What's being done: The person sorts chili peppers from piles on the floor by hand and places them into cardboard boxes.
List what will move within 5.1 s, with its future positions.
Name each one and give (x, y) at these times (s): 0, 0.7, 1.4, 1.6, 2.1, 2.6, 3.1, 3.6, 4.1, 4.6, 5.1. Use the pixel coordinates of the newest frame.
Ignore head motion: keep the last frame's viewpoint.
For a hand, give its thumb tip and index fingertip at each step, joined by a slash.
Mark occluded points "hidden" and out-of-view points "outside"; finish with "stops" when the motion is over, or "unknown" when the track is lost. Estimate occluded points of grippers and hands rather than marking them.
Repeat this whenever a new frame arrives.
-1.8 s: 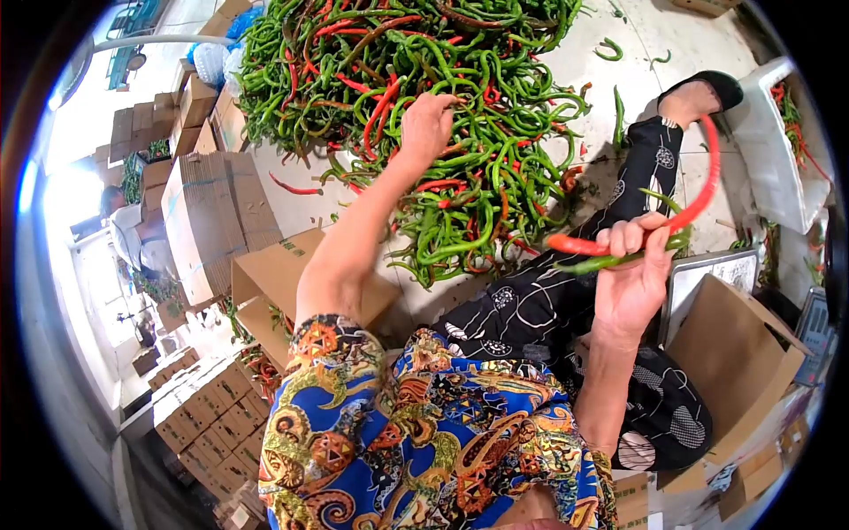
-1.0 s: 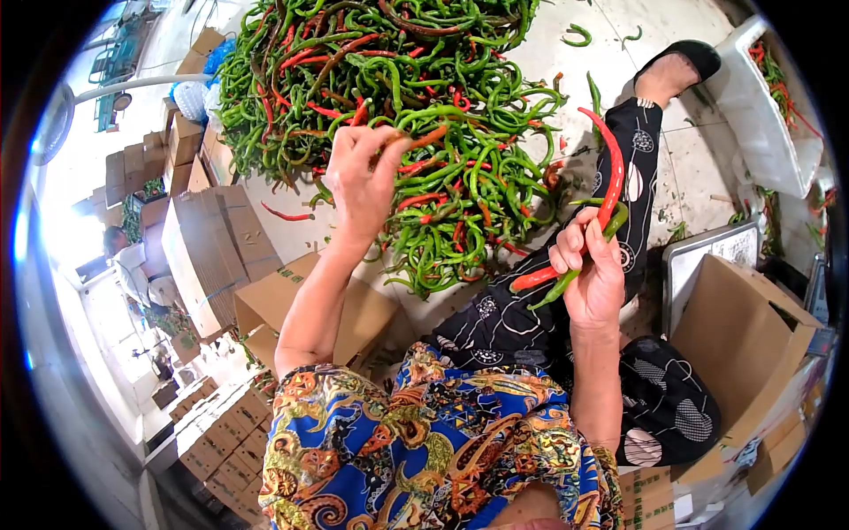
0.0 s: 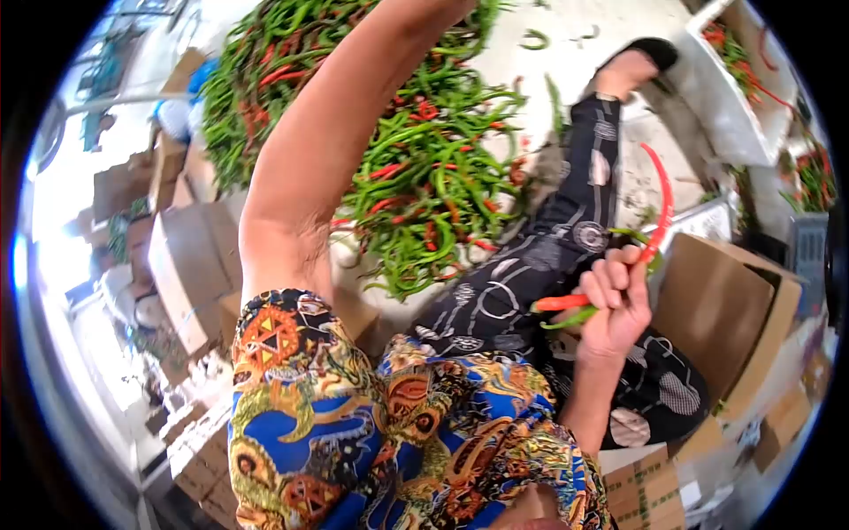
bunch of red and green chili peppers: (630, 269) (564, 237) (561, 224) (561, 228) (567, 237) (588, 240) (619, 251) (535, 221) (512, 215) (524, 228) (478, 220)
left hand: outside (385, 117)/(385, 109) (407, 118)/(414, 115) (407, 125)/(414, 115) (411, 95)/(412, 89) (478, 28)/(479, 43) (459, 8)/(469, 7) (328, 154)/(316, 148) (286, 137)/(302, 128) (343, 151)/(368, 140) (385, 152)/(417, 142)
right hand: (648, 265)/(636, 252) (576, 234)/(561, 232) (560, 224)/(552, 218) (561, 226)/(551, 219) (568, 231)/(558, 224) (584, 244)/(574, 240) (627, 242)/(607, 241) (547, 205)/(528, 204) (520, 195)/(504, 189) (531, 208)/(512, 195) (462, 221)/(447, 202)

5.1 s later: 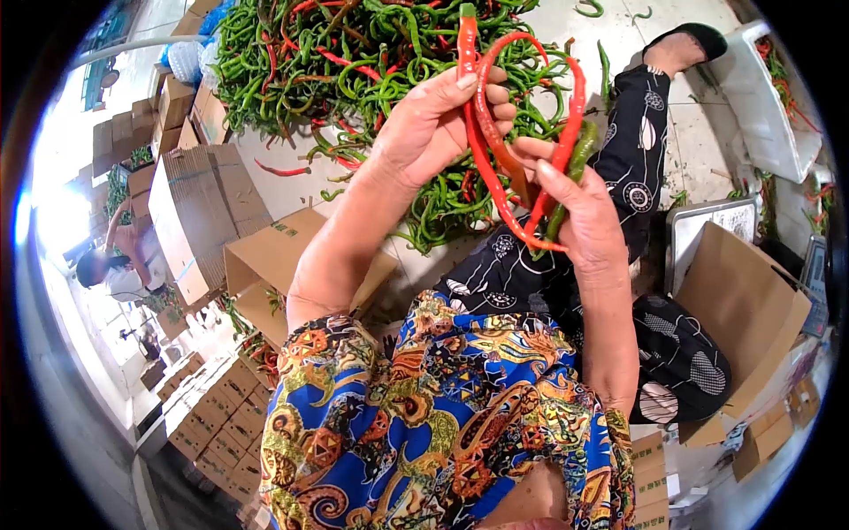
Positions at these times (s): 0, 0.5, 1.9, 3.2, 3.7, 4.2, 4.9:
bunch of red and green chili peppers: (560, 166) (638, 174) (614, 189) (565, 171) (564, 167) (599, 153) (544, 157)
left hand: (468, 74)/(499, 72) (420, 73)/(437, 67) (492, 63)/(490, 53) (431, 125)/(426, 109) (363, 55)/(345, 41) (386, 17)/outside (550, 79)/(565, 74)
right hand: (545, 163)/(524, 142) (635, 175)/(622, 143) (616, 183)/(607, 173) (547, 162)/(544, 157) (547, 158)/(541, 155) (584, 138)/(578, 135) (583, 115)/(508, 106)

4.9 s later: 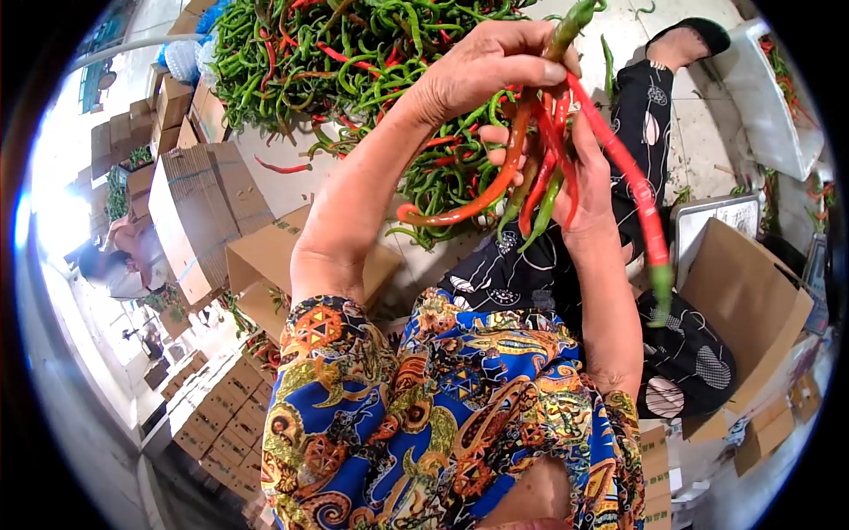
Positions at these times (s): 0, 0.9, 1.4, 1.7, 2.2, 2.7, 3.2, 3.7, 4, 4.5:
bunch of red and green chili peppers: (550, 152) (510, 73) (414, 101) (404, 118) (335, 183) (244, 325) (278, 305) (305, 323) stops
left hand: (559, 75)/(573, 69) (530, 87)/(525, 60) (417, 59)/(433, 32) (403, 72)/(425, 41) (353, 124)/(363, 88) (236, 296)/(236, 273) (278, 288)/(275, 283) (274, 252)/(269, 240) (444, 200)/(447, 185) (413, 136)/(413, 132)
right hand: (591, 111)/(515, 101) (496, 156)/(506, 102) (654, 152)/(631, 129) (596, 143)/(532, 130) (470, 191)/(449, 159) (503, 168)/(493, 156) (510, 163)/(502, 152) (525, 162)/(516, 150) (552, 148)/(546, 136) (550, 159)/(540, 147)

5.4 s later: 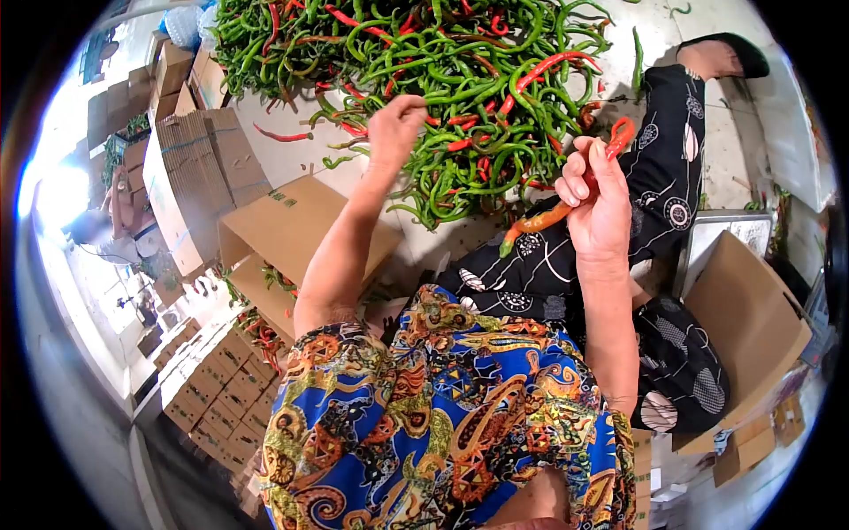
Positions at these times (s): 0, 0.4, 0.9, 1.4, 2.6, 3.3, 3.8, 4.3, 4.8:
bunch of red and orange chili peppers: (577, 196) (569, 186) (567, 179) (569, 176) (598, 186) (585, 157) (603, 155) (608, 149) (616, 155)
reddish-brown chili pepper: hidden hidden (441, 110) (419, 109) hidden hidden hidden hidden hidden
left hand: (422, 111)/(422, 105) (431, 126)/(432, 115) (454, 117)/(446, 104) (387, 88)/(385, 84) (528, 2)/outside (534, 65)/(533, 77) (512, 88)/(513, 83) (620, 122)/(621, 107) (539, 89)/(532, 80)
right hand: (602, 147)/(583, 142) (579, 142)/(566, 137) (575, 140)/(563, 136) (569, 142)/(557, 135) (602, 154)/(592, 147) (582, 125)/(571, 110) (608, 130)/(596, 132) (586, 134)/(587, 120) (616, 131)/(596, 135)

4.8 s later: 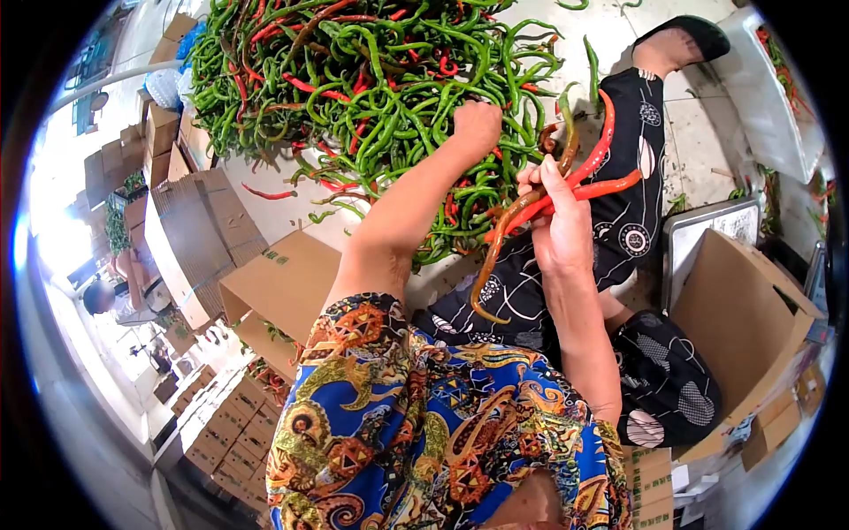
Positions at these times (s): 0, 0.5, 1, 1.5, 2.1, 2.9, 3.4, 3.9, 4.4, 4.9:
bunch of red and orange chili peppers: (557, 188) (560, 181) (555, 186) (554, 188) (563, 191) (602, 209) (557, 173) (583, 174) (570, 173) (576, 168)
curved green chili pepper: hidden (484, 65) (523, 94) (537, 132) hidden hidden hidden hidden hidden hidden
left hand: (493, 125)/(486, 117) (448, 67)/(456, 73) (466, 97)/(487, 99) (491, 138)/(491, 134) unknown
right hand: (553, 163)/(535, 171) (548, 162)/(534, 157) (538, 164)/(532, 153) (560, 147)/(552, 142) (548, 187)/(547, 171) (607, 188)/(592, 166) (526, 161)/(521, 141) (581, 147)/(576, 140) (566, 154)/(559, 137) (559, 161)/(555, 136)

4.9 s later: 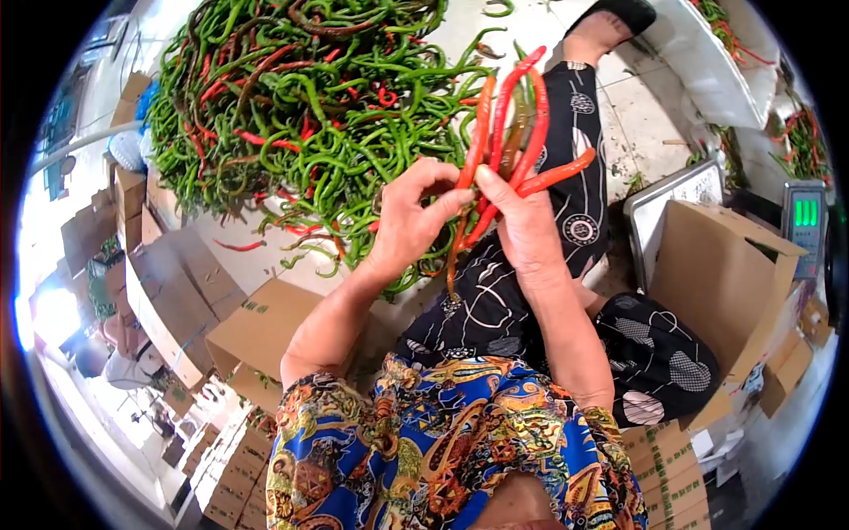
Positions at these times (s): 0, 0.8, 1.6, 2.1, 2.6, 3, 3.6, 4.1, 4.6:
bunch of red and orange chili peppers: (504, 172) (515, 168) (498, 168) (502, 175) (539, 184) (539, 228) (514, 211) (514, 212) (479, 208)
orange-red chili pepper: hidden (381, 146) (454, 113) (441, 93) hidden hidden hidden hidden hidden
left hand: (467, 193)/(459, 180) (432, 190)/(427, 178) (489, 190)/(488, 179) (464, 152)/(466, 140) (572, 16)/outside (392, 233)/(394, 205) (310, 152)/(317, 143) (384, 189)/(375, 188) (393, 253)/(396, 240)
right hand: (486, 169)/(479, 146) (485, 175)/(472, 153) (471, 203)/(468, 163) (472, 183)/(473, 152) (537, 172)/(525, 158) (553, 200)/(536, 183) (511, 184)/(503, 176) (509, 187)/(503, 181) (449, 196)/(453, 194)

